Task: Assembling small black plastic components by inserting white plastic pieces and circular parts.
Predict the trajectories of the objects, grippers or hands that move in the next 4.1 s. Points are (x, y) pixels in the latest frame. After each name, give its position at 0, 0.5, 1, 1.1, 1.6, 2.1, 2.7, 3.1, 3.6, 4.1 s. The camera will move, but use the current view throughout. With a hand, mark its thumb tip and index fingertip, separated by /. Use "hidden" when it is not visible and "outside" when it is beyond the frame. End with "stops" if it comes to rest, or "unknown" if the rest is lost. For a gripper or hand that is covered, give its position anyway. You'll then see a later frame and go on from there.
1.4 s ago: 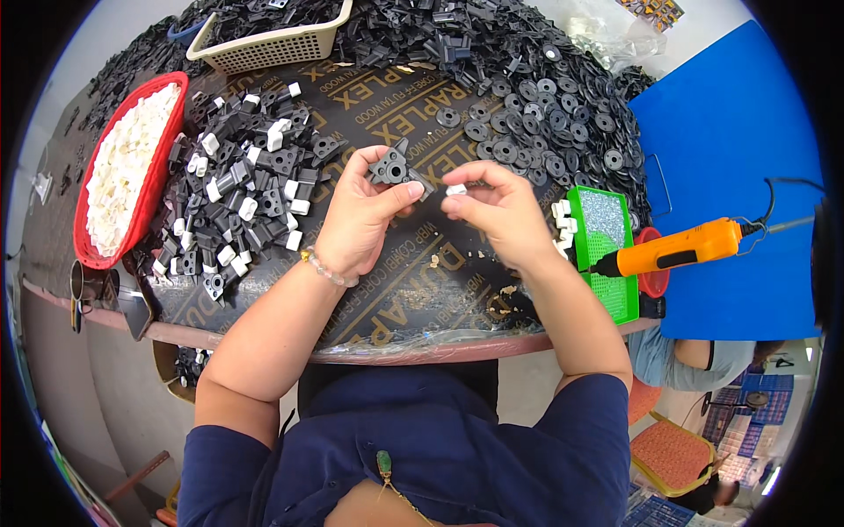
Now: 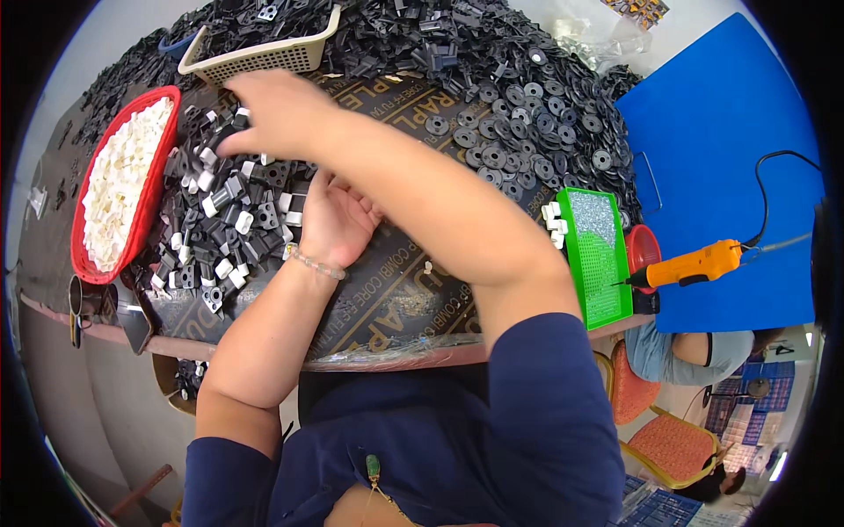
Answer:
black plastic bracket: hidden hidden hidden hidden (453, 182) (414, 191) (425, 198) (458, 229) (428, 200) (388, 161)
left hand: (330, 159)/(368, 159) (343, 165)/(382, 172) (357, 169)/(384, 174) (359, 170)/(384, 174) (425, 219)/(419, 163) (412, 213)/(407, 206) (424, 219)/(422, 225) (438, 232)/(441, 222) (511, 150)/(501, 147) (398, 186)/(404, 181)
right hand: (236, 146)/(244, 88) (561, 162)/(564, 155) (564, 155)/(563, 144) (565, 152)/(563, 138) (481, 191)/(466, 175) (480, 187)/(453, 162) (564, 164)/(568, 144) (569, 149)/(568, 143) (555, 174)/(554, 164) (526, 191)/(524, 167)

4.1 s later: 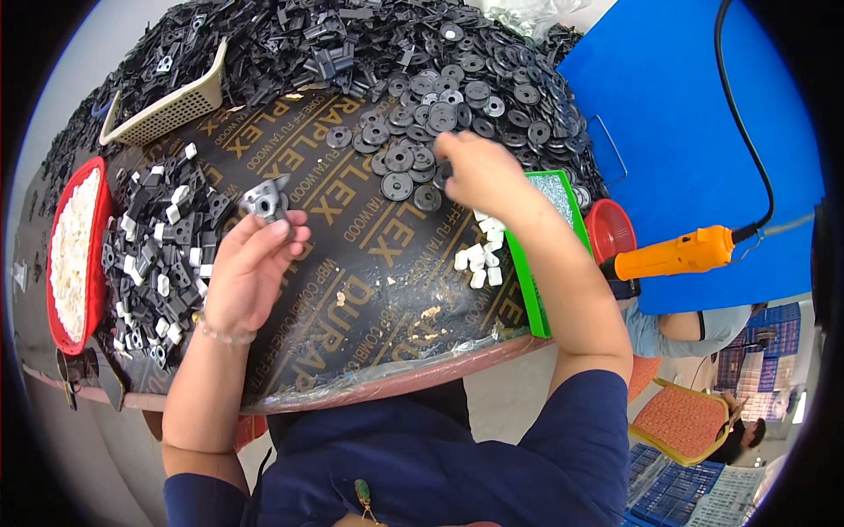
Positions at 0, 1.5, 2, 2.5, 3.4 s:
black plastic bracket: (266, 199) (257, 216) (285, 227) (273, 215) (320, 239)
black plastic bracket: hidden (355, 216) (332, 250) (340, 208) (389, 276)
left hand: (280, 224)/(290, 215) (260, 223)/(282, 208) (283, 237)/(289, 199) (272, 223)/(276, 196) (310, 246)/(312, 221)
right hand: (452, 187)/(445, 160) (520, 89)/(517, 85) (339, 256)/(314, 220) (349, 214)/(336, 185) (387, 234)/(363, 218)

